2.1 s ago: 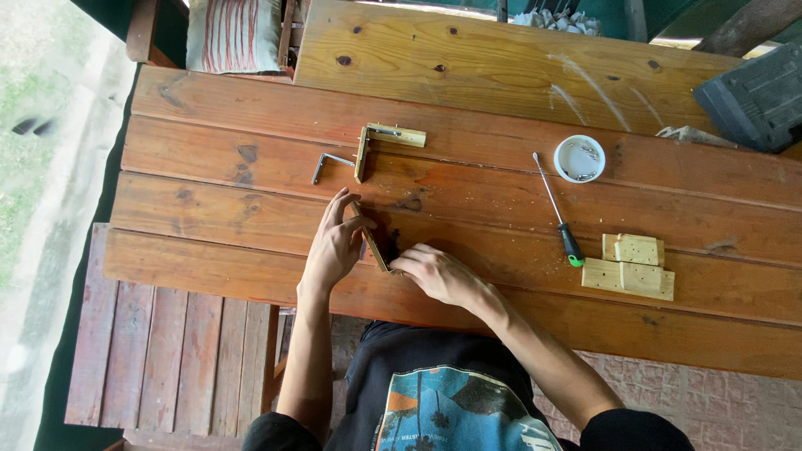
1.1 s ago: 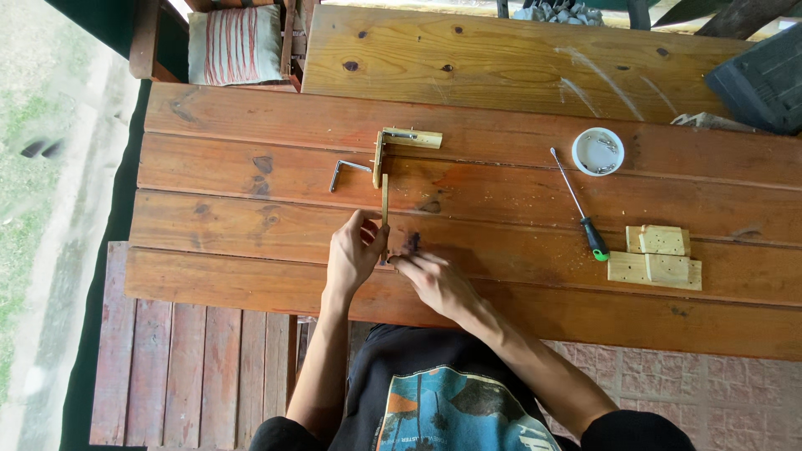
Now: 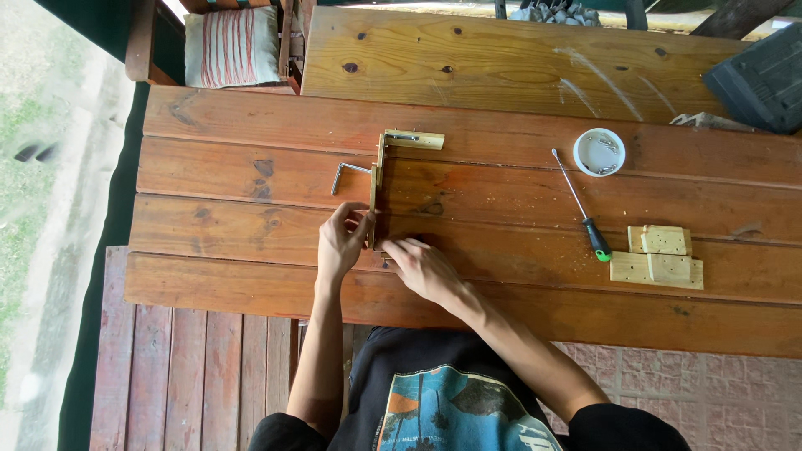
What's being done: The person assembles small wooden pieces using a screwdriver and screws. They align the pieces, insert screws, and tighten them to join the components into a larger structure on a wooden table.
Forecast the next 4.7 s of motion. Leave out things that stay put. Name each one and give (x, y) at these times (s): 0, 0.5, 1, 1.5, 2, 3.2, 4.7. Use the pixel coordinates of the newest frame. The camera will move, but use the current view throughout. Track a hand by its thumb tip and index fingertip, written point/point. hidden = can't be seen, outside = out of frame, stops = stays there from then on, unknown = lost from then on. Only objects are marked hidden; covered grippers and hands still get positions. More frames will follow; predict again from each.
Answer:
long thin wooden slat: (372, 207) (374, 206) (459, 206) stops
short wooden piece with protruding screws: (387, 256) (396, 254) (486, 255) stops
rectangular drilled wooden plank: (635, 239) (635, 239) (635, 239) (635, 239) (637, 235) (566, 250) (566, 255)
small drilled wooden piece with cut corner: (664, 241) (664, 241) (664, 241) (664, 241) (659, 235) (588, 252) hidden
left hand: (370, 215)/(366, 210) (366, 208)/(364, 204) (520, 248)/(522, 247) (638, 251)/(637, 242) (689, 245)/(672, 214) (580, 260)/(587, 237) (591, 271)/(576, 238)
right hand: (392, 263)/(379, 246) (396, 265)/(392, 242) (512, 250)/(511, 229) (683, 244)/(675, 233) (692, 239)/(699, 220) (617, 270)/(624, 237) (603, 272)/(606, 242)

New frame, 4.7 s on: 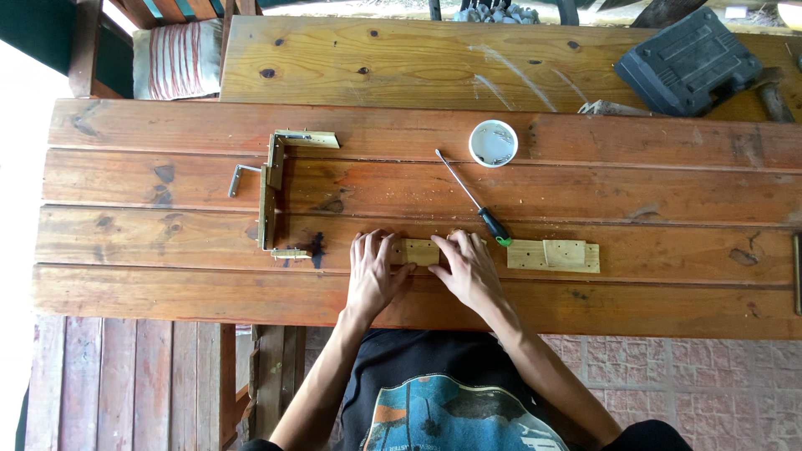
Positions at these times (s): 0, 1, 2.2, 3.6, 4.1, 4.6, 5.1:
metal L-bracket: (243, 169) (243, 169) (226, 168) (442, 248) stops
left hand: (415, 267)/(397, 235) (273, 220)/(277, 215) (216, 194)/(212, 196) (423, 250)/(422, 246) stops
right hand: (432, 268)/(434, 238) (319, 217)/(316, 209) (249, 179)/(244, 161) (451, 253)/(449, 243) stops

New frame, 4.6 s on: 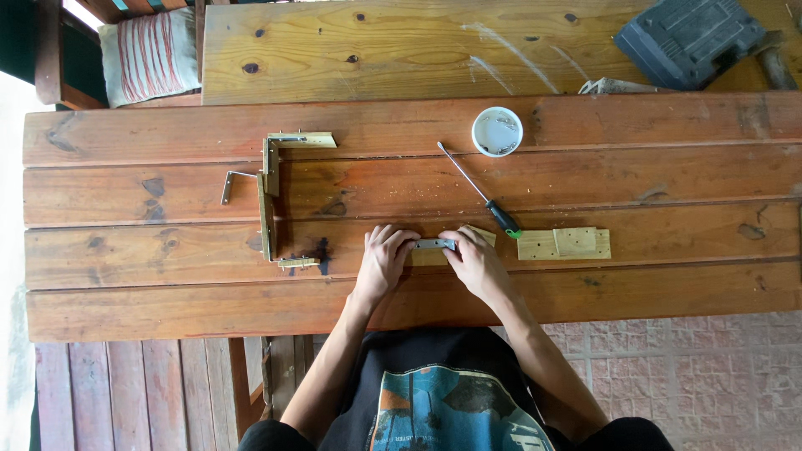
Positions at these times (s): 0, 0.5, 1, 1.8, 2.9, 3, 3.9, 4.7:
screwdriver with black and green handle: (486, 199) (486, 199) (486, 199) (486, 199) (486, 199) (486, 199) (487, 204) (487, 236)
left hand: (415, 242)/(418, 239) (415, 243)/(418, 239) (416, 242)/(418, 235) (468, 150)/(470, 148) (485, 160)/(487, 143) (483, 175)/(483, 161) (421, 253)/(417, 247) (421, 253)/(416, 246)
right hand: (444, 249)/(441, 235) (445, 251)/(442, 236) (447, 252)/(445, 235) (497, 147)/(497, 133) (486, 151)/(492, 150) (481, 165)/(488, 161) (494, 227)/(505, 212) (531, 245)/(506, 237)

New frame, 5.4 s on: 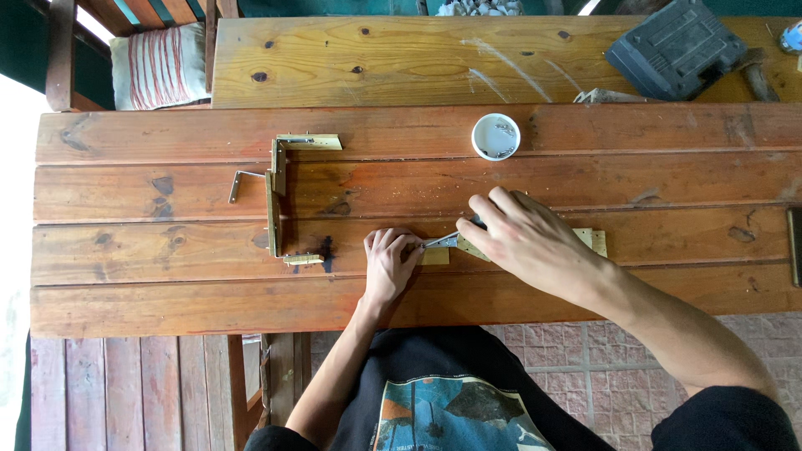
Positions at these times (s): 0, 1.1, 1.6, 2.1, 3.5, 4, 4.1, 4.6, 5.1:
screwdriver with black and green handle: (461, 232) (448, 235) (450, 242) (442, 238) (429, 235) (429, 237) (429, 238) (428, 240) (427, 247)
right hand: (498, 231)/(477, 231) (470, 248)/(449, 233) (467, 253)/(469, 238) (444, 269)/(442, 224) (427, 242)/(440, 224) (412, 271)/(411, 232) (432, 255)/(408, 231) (435, 245)/(434, 218) (421, 268)/(439, 239)

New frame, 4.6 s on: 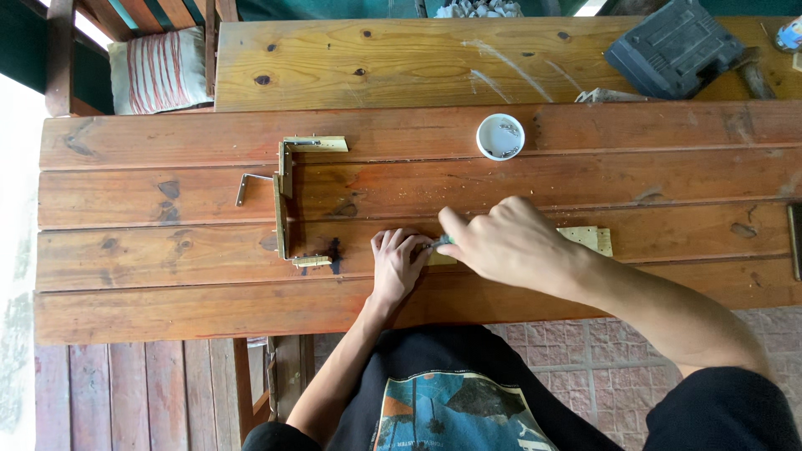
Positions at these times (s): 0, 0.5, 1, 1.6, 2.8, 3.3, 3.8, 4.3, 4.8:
rectangular drilled wooden plank: (440, 258) (437, 256) (439, 256) (432, 254) (426, 232) stops
metal L-bracket: (435, 244) (436, 245) (435, 243) (435, 241) (447, 214) stops
screwdriver with black and green handle: (442, 241) (443, 247) (446, 246) (450, 244) (482, 206) (484, 204) (487, 203) (487, 203) (478, 196)
left hand: (432, 249)/(429, 242) (432, 250)/(428, 243) (432, 251)/(427, 242) (444, 273)/(424, 235) (423, 246)/(424, 214) stops
right hand: (449, 245)/(447, 219) (436, 269)/(453, 239) (474, 259)/(433, 235) (456, 259)/(459, 236) (509, 211)/(499, 194) (508, 213)/(499, 189) (510, 216)/(501, 185) (497, 195)/(498, 197) (509, 186)/(497, 193)

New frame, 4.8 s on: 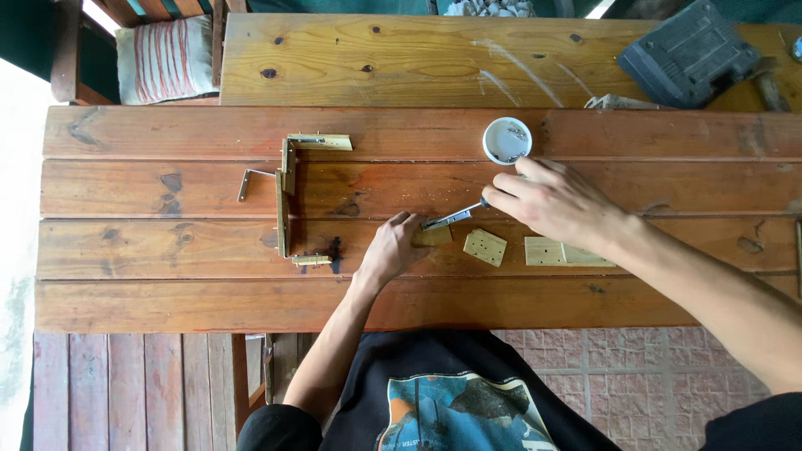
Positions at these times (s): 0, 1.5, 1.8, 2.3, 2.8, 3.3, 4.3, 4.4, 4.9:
right hand: (513, 194)/(500, 201) (507, 191)/(504, 192) (495, 204)/(516, 194) (496, 187)/(512, 203) (502, 188)/(504, 189) (509, 197)/(498, 181) (500, 198)/(522, 192) (490, 193)/(531, 202) (508, 199)/(497, 178)

